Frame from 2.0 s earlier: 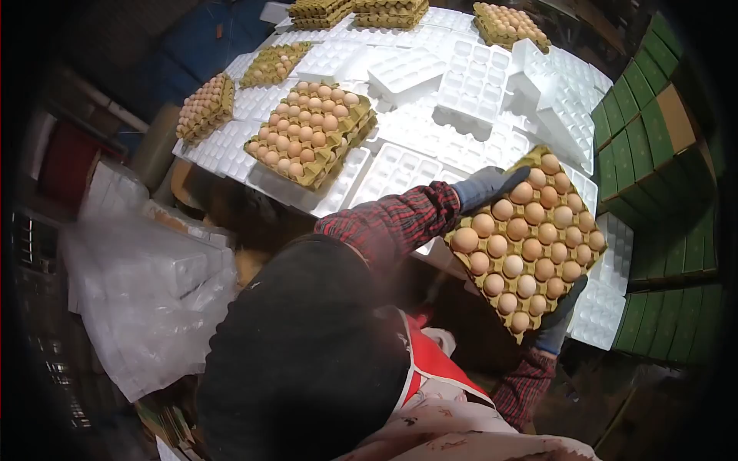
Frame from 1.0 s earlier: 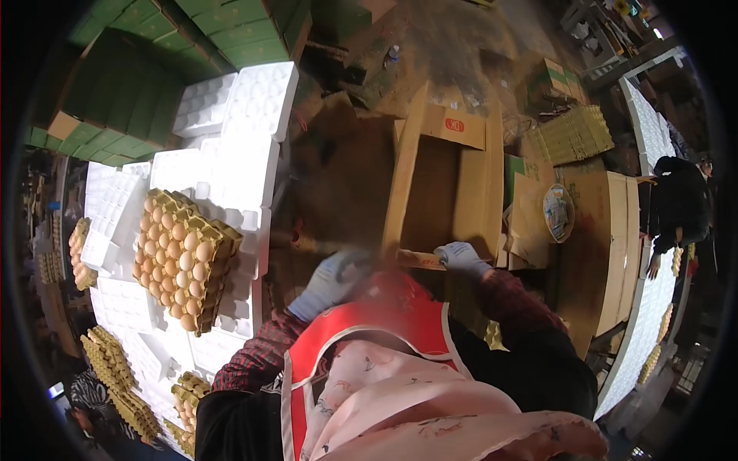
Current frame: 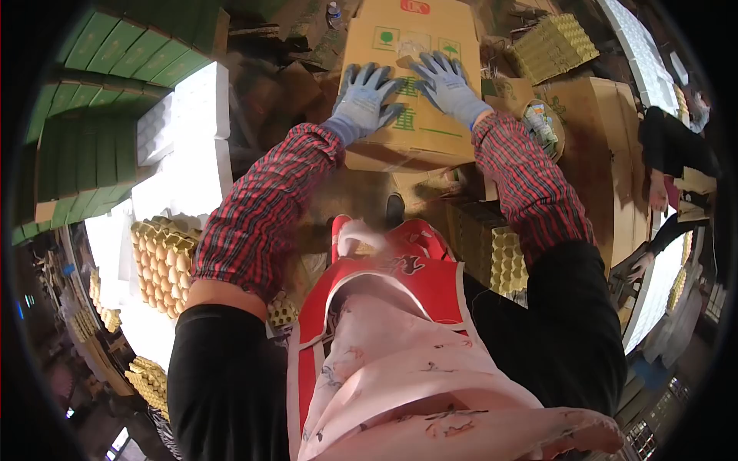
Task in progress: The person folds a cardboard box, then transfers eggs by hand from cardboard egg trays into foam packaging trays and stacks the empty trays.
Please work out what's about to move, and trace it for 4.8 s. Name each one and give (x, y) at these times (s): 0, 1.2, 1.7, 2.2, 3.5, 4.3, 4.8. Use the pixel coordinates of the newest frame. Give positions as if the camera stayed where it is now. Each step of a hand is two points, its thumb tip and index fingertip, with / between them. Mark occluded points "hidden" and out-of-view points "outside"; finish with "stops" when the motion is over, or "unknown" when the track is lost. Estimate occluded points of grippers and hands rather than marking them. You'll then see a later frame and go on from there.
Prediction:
brown cardboard box: (409, 86) (403, 40) (378, 38) (380, 42) outside outside outside
strip of packing tape: hidden hidden (406, 25) (424, 174) hidden hidden hidden
left hand: (399, 108)/(399, 80) (386, 93)/(390, 66) (369, 60)/(374, 41) outside (108, 168)/(95, 131) (261, 45)/(248, 17) (270, 82)/(281, 39)
right hand: (418, 83)/(415, 63) (399, 97)/(401, 100) (395, 23)/(404, 20) (430, 246)/(432, 246) (494, 73)/(496, 74) unknown

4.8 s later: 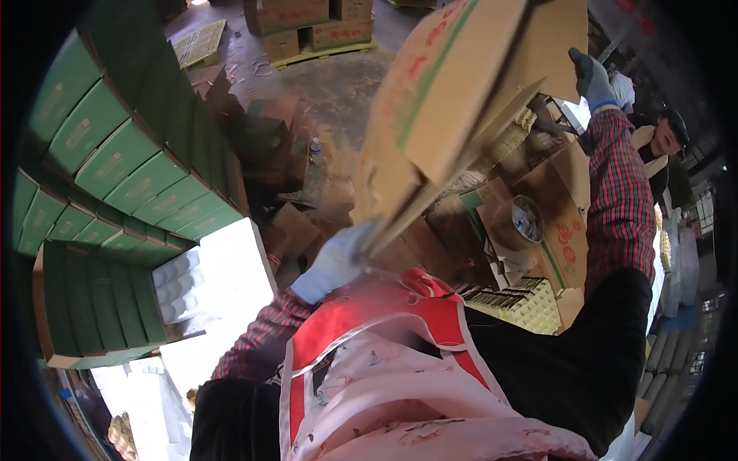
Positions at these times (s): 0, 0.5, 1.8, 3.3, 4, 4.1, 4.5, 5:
brown cardboard box: (461, 104) (467, 81) (434, 86) (391, 257) hidden hidden hidden hidden
left hand: (365, 259)/(371, 220) (388, 219)/(369, 182) (266, 241)/(268, 229) (423, 292)/(412, 285) outside outside outside outside
right hand: (569, 53)/(568, 55) (550, 48)/(531, 43) (539, 126)/(524, 116) (479, 258)/(473, 254) (424, 359)/(423, 355) (420, 402)/(418, 399) outside outside

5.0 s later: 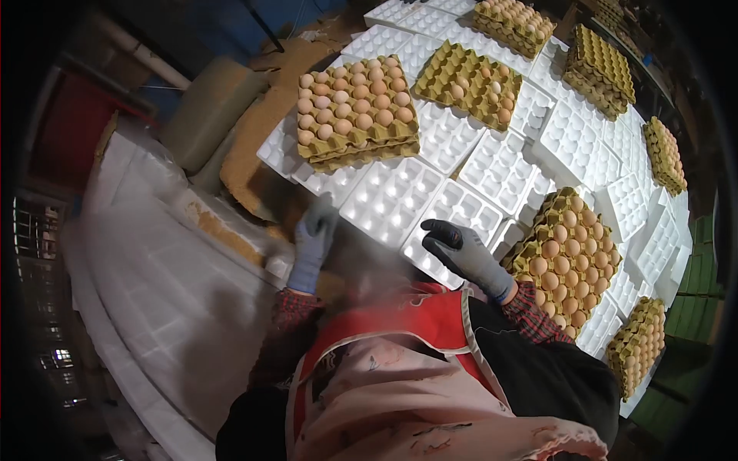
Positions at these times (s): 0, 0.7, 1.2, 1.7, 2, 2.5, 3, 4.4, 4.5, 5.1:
handful of brown eggs: hidden hidden (362, 89) (351, 72) (386, 70) (363, 47) (354, 33) hidden hidden hidden
handful of brown eggs: hidden hidden (395, 93) (393, 79) (393, 73) (376, 48) (379, 49) hidden hidden hidden
handful of brown eggs: hidden hidden hidden hidden hidden hidden hidden (280, 105) (297, 120) (286, 105)
handful of brown eggs: hidden hidden hidden hidden hidden hidden hidden (333, 119) (335, 124) (358, 98)
left hand: (329, 216)/(327, 201) (366, 127)/(366, 105) (374, 96)/(370, 82) (367, 83)/(373, 71) (380, 92)/(373, 83) (362, 51)/(363, 43) (359, 33)/(360, 28) (299, 123)/(302, 113) (314, 134)/(316, 119) (304, 128)/(303, 109)
right hand: (428, 240)/(426, 226) (402, 117)/(396, 97) (395, 101)/(390, 88) (398, 81)/(392, 73) (398, 72)/(398, 66) (378, 50)/(378, 45) (375, 44)/(379, 40) (337, 126)/(336, 111) (339, 130)/(335, 116) (358, 103)/(357, 91)

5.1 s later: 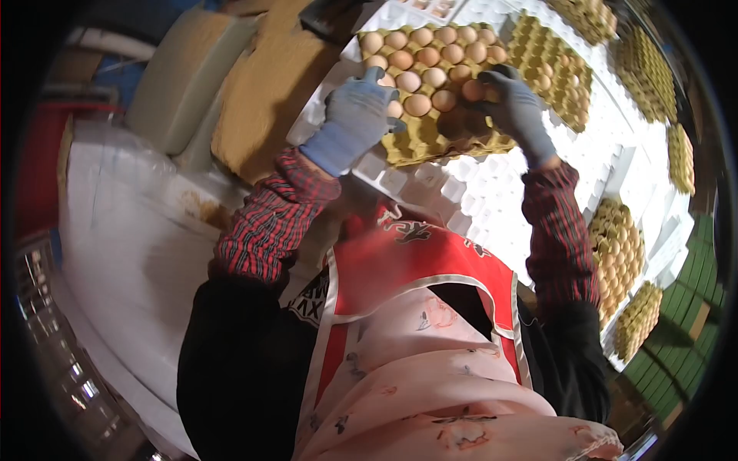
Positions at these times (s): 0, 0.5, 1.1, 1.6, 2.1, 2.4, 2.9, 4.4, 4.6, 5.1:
handful of brown eggs: (390, 97) (312, 128) (314, 134) (314, 131) (314, 131) (314, 131) (314, 131) (314, 131) hidden hidden
handful of brown eggs: (480, 91) (355, 109) (335, 131) hidden hidden hidden hidden (358, 118) hidden hidden
handful of brown eggs: hidden hidden hidden hidden (411, 81) (417, 83) (405, 54) (391, 10) hidden hidden
handful of brown eggs: hidden hidden hidden (412, 103) (447, 98) (501, 81) (479, 41) (427, 21) hidden hidden
handful of brown eggs: hidden hidden hidden hidden hidden hidden hidden (418, 69) (419, 64) (450, 51)
handful of brown eggs: hidden hidden hidden hidden hidden hidden hidden (480, 50) (481, 52) (500, 55)
left hand: (403, 127)/(392, 92) (318, 133)/(302, 121) (306, 129)/(302, 119) (372, 99)/(360, 69) (412, 90)/(409, 63) (416, 84)/(417, 72) (440, 84)/(430, 64) outside (434, 54)/(428, 31) (470, 60)/(460, 43)
right hand: (479, 99)/(478, 80) (353, 118)/(346, 103) (328, 136)/(323, 116) (422, 117)/(409, 97) (454, 116)/(441, 88) (496, 83)/(493, 63) (477, 52)/(480, 32) (518, 63)/(521, 52) (491, 60)/(487, 39) (506, 57)/(501, 42)

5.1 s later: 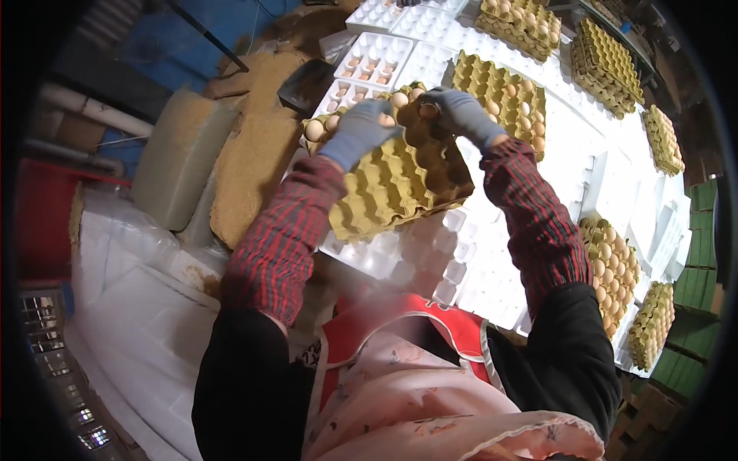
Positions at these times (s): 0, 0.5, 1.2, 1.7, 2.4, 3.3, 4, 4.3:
handful of brown eggs: (386, 119) (366, 94) (376, 55) (383, 60) hidden hidden hidden hidden
handful of brown eggs: (429, 111) (440, 97) (419, 95) (401, 52) hidden hidden hidden hidden
left hand: (393, 127)/(383, 112) (376, 84)/(383, 78) (370, 33)/(378, 47) (370, 52)/(374, 46) (382, 37)/(380, 31) (413, 93)/(425, 86) (371, 51)/(371, 43) (301, 174)/(302, 156)
right hand: (430, 113)/(424, 99) (433, 98)/(427, 83) (418, 94)/(413, 82) (394, 49)/(392, 46) (430, 37)/(430, 36) (424, 127)/(445, 114) (425, 128)/(446, 118) (446, 129)/(436, 132)

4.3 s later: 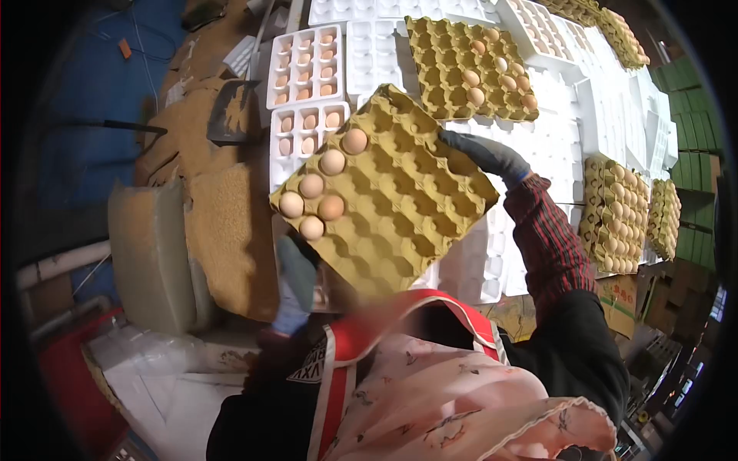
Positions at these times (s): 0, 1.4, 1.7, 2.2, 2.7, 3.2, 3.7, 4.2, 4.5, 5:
yellow cardboard egg tray: (383, 190) (526, 237) (508, 217) (508, 217) (508, 217) (508, 217) (508, 217) (514, 225) (492, 205) (610, 176)
cardboard tray full of eggs: (386, 202) (526, 252) hidden hidden hidden hidden hidden hidden (508, 226) (508, 226)
handful of brown eggs: (311, 213) (311, 213) (450, 153) (465, 159) (464, 146) (318, 166) (293, 157) hidden hidden hidden
handful of brown eggs: (343, 152) (343, 152) (512, 152) (504, 164) (489, 156) (441, 153) (317, 152) hidden hidden hidden
left hand: (295, 245)/(285, 227) (484, 293)/(490, 268) (472, 215)/(478, 188) (499, 206)/(499, 195) (484, 185)/(479, 157) (335, 196)/(312, 180) (276, 168)/(266, 155) (341, 164)/(335, 144) (371, 172)/(359, 150) (500, 305)/(515, 271)
right hand: (447, 139)/(431, 139) (565, 266)/(580, 242) (542, 192)/(541, 170) (518, 180)/(517, 169) (508, 181)/(504, 162) (438, 194)/(438, 167) (301, 182)/(291, 166) (469, 232)/(487, 198) (568, 252)/(573, 245) (631, 261)/(626, 258)

